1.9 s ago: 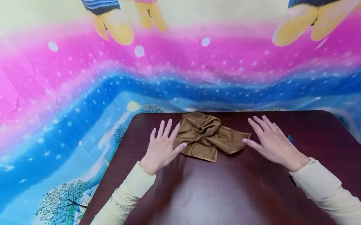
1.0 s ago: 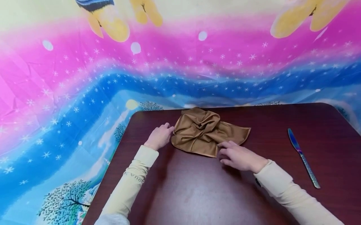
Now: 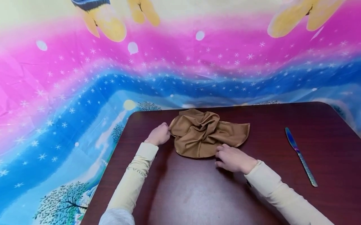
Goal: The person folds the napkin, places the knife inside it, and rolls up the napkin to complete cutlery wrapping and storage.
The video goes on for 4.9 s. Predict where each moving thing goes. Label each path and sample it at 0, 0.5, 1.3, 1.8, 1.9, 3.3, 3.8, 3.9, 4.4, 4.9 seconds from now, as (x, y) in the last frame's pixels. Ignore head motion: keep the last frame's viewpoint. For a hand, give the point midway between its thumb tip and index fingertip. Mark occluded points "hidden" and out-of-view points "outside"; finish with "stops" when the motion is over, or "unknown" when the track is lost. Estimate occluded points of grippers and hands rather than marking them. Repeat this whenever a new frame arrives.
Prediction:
brown satin napkin: (204, 133) (209, 143) (208, 155) (209, 156) (209, 157) (208, 157) (206, 153) (206, 154) (206, 154) (210, 156)
left hand: (170, 133) (167, 134) (165, 156) (186, 135) (184, 140) (173, 137) (169, 138) (167, 143) (162, 175) (159, 174)
right hand: (221, 164) (239, 169) unknown

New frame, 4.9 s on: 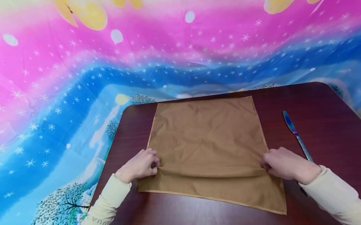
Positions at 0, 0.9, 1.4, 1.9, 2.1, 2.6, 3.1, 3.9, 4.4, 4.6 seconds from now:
left hand: (158, 170) (166, 175) (174, 166) (176, 162) unknown

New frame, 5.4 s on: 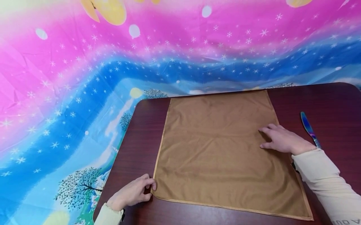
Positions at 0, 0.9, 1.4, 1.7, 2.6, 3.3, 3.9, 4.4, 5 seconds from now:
left hand: (153, 195) (154, 189) (158, 180) (161, 179) (169, 171) (176, 162) (180, 156) (184, 150) (192, 143)

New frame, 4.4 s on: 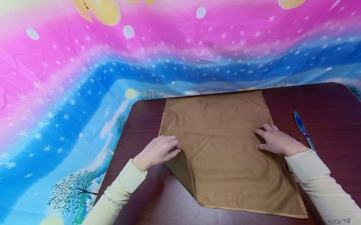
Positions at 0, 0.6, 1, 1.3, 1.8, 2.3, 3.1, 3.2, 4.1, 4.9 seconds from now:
brown satin napkin: (220, 146) (220, 146) (220, 145) (220, 145) (222, 144) (223, 142) (226, 142) (227, 142) (229, 140) (232, 139)
left hand: (180, 151) (188, 144) (193, 140) (195, 137) (199, 129) (202, 124) (194, 147) (193, 149) (195, 154) (199, 149)
right hand: (257, 140) (253, 140) (239, 140) (227, 144) (213, 145) (208, 141) (211, 134) (212, 133) (220, 124) (227, 114)

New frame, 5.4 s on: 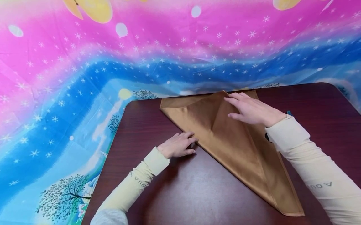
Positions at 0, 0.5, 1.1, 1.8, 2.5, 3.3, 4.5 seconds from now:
brown satin napkin: (231, 136) (233, 134) (235, 131) (238, 128) stops
left hand: (198, 146) (201, 142) (204, 140) stops
right hand: (229, 107) (234, 101) (239, 95) (244, 90) (247, 100) (249, 106) (252, 109)

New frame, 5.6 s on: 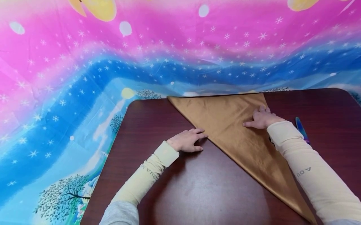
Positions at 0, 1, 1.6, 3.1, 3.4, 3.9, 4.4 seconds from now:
brown satin napkin: (244, 134) (244, 134) (241, 134) (224, 137) (216, 138) (213, 138) (210, 139)
left hand: (208, 142) (199, 129) (199, 130) (187, 153) (184, 159) (184, 144) (181, 149)
right hand: (253, 117) (248, 141) (248, 140) (241, 146) (237, 146) (235, 146) (233, 146)

